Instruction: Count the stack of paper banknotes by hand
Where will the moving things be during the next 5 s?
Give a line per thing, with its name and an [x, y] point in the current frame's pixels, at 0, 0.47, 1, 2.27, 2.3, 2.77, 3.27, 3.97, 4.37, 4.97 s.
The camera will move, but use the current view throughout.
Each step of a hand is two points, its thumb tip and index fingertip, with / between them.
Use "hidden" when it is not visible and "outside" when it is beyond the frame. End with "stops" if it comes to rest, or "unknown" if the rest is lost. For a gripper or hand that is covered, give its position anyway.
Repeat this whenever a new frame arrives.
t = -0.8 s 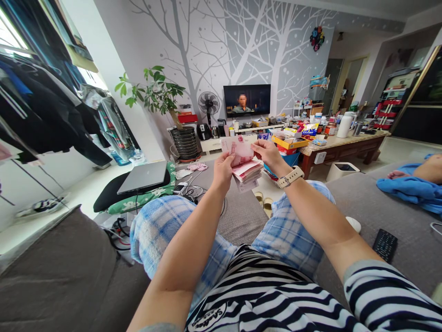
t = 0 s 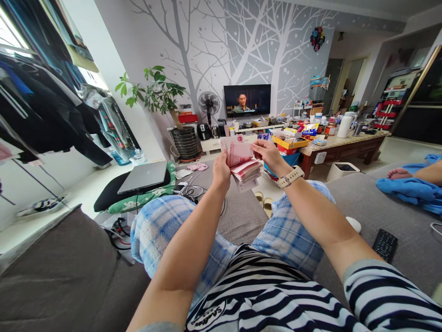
stack of paper banknotes: [242, 160] [242, 160] [242, 160] [243, 175] [243, 175] [235, 169] [239, 156] [240, 168] [226, 165] [211, 162]
left hand: [225, 150]/[232, 151] [225, 150]/[232, 152] [229, 152]/[235, 153] [225, 150]/[236, 157] [224, 150]/[237, 157] [225, 153]/[235, 153] [233, 154]/[243, 151] [239, 163]/[247, 153] [227, 161]/[228, 142] [206, 154]/[212, 143]
right hand: [249, 145]/[255, 152] [250, 145]/[255, 153] [251, 143]/[254, 151] [254, 147]/[250, 153] [254, 148]/[249, 153] [243, 176]/[234, 158] [243, 162]/[240, 153] [239, 165]/[236, 162] [236, 166]/[237, 162] [234, 185]/[222, 175]

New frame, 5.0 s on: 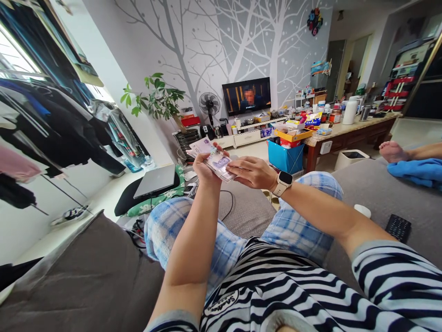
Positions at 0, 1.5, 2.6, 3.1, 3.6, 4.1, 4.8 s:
stack of paper banknotes: [214, 160] [216, 157] [235, 173] [231, 172] [230, 172] [230, 172] [229, 169]
left hand: [209, 153]/[213, 142] [205, 147]/[201, 143] [229, 149]/[232, 148] [222, 150]/[223, 146] [222, 152]/[220, 148] [223, 153]/[221, 148] [218, 151]/[219, 146]
right hand: [238, 180]/[225, 172] [242, 170]/[230, 162] [235, 185]/[227, 156] [240, 199]/[223, 170] [239, 196]/[225, 164] [240, 198]/[226, 162] [239, 193]/[224, 166]

